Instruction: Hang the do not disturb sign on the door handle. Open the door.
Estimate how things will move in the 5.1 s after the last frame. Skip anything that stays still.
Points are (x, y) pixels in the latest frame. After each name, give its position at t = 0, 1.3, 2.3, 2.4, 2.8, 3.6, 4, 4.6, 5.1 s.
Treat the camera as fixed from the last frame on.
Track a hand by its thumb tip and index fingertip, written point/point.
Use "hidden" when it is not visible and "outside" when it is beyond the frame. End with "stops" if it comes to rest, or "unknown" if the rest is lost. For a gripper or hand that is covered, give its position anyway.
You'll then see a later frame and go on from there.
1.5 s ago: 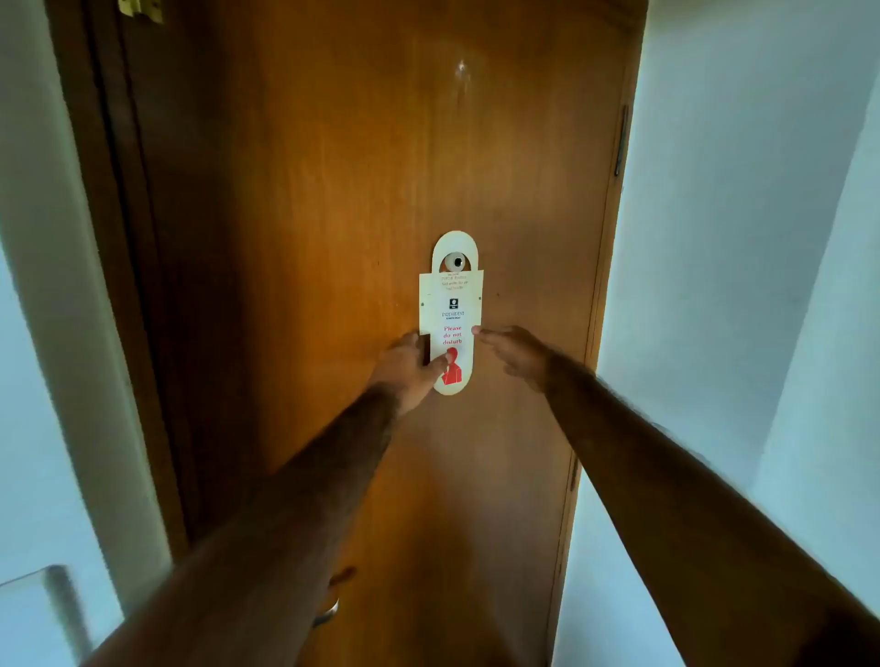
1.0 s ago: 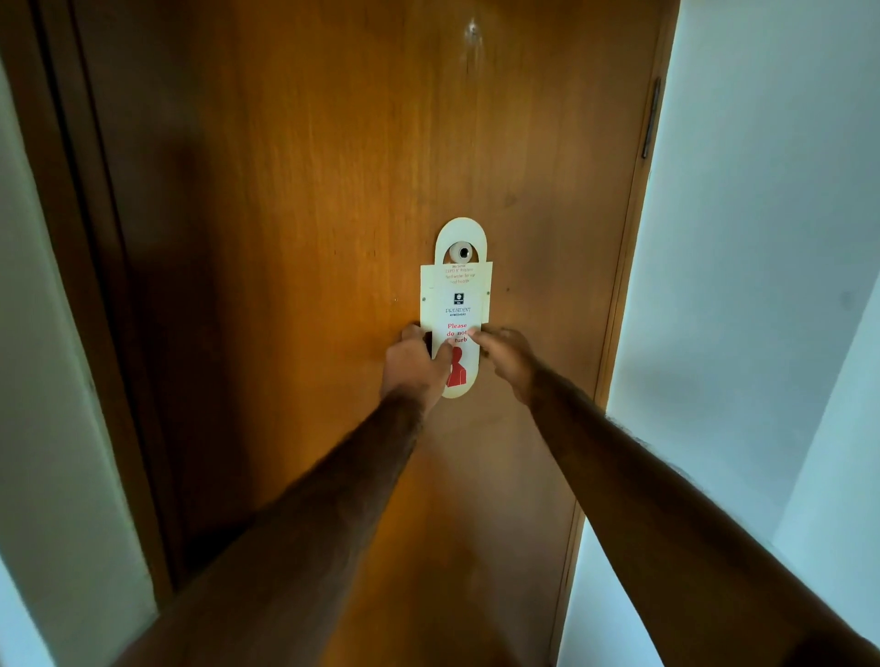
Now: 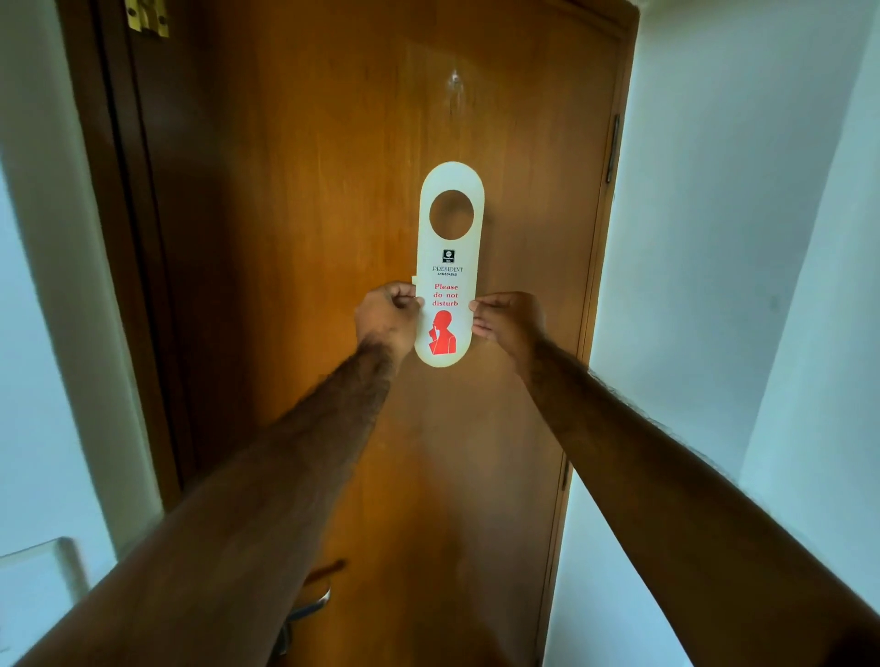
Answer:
white do not disturb sign: (448, 265) (264, 390) (260, 396) (258, 398) (265, 424) (319, 582) outside outside outside
brown wooden door: (378, 261) (378, 261) (321, 442) (321, 445) (337, 475) (404, 630) (356, 575) (416, 644) (490, 622)
left hand: (421, 296)/(420, 292) (230, 431)/(230, 424) (229, 440)/(226, 432) (229, 446)/(227, 436) (236, 470)/(240, 460) (288, 632)/(299, 601) outside/(264, 655) outside outside
right hand: (465, 305)/(470, 304) (261, 642)/(286, 608) (254, 630)/(277, 656) (258, 633)/(284, 658) outside outside outside outside outside

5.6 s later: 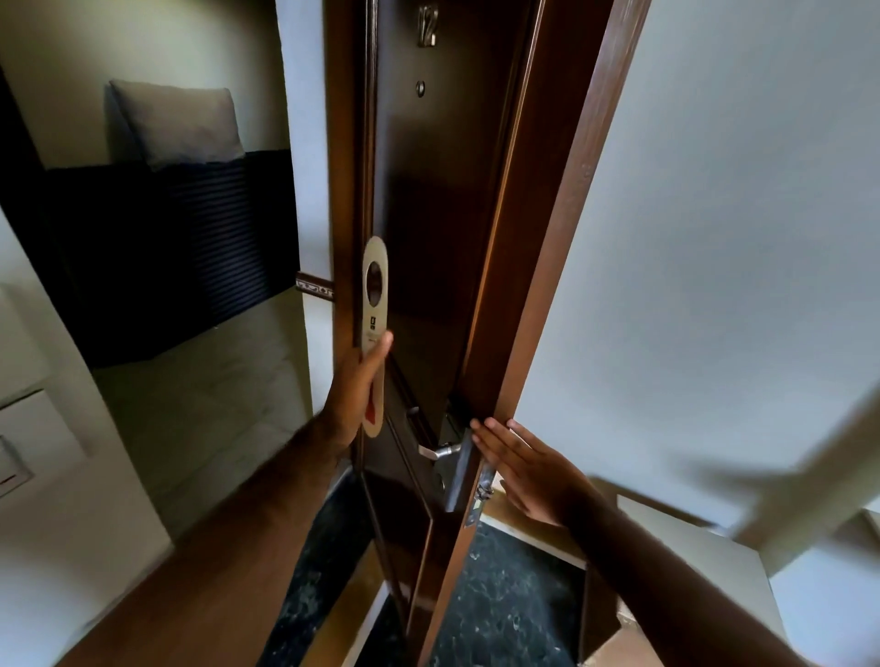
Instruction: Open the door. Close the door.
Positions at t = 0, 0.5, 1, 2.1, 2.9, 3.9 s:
white do not disturb sign: (374, 330) (396, 400) (414, 442) (452, 474) (452, 474) hidden
brown wooden door: (440, 275) (446, 280) (446, 280) (446, 280) (402, 276) (310, 272)
left hand: (392, 343)/(385, 354) (377, 441)/(375, 431) (388, 467)/(392, 456) (410, 374)/(387, 340) (538, 313)/(551, 228) (300, 286)/(295, 223)
right hand: (508, 473)/(481, 430) (517, 466)/(491, 426) (519, 463)/(494, 428) (525, 459)/(490, 427) (458, 483)/(418, 447) (324, 455)/(312, 413)

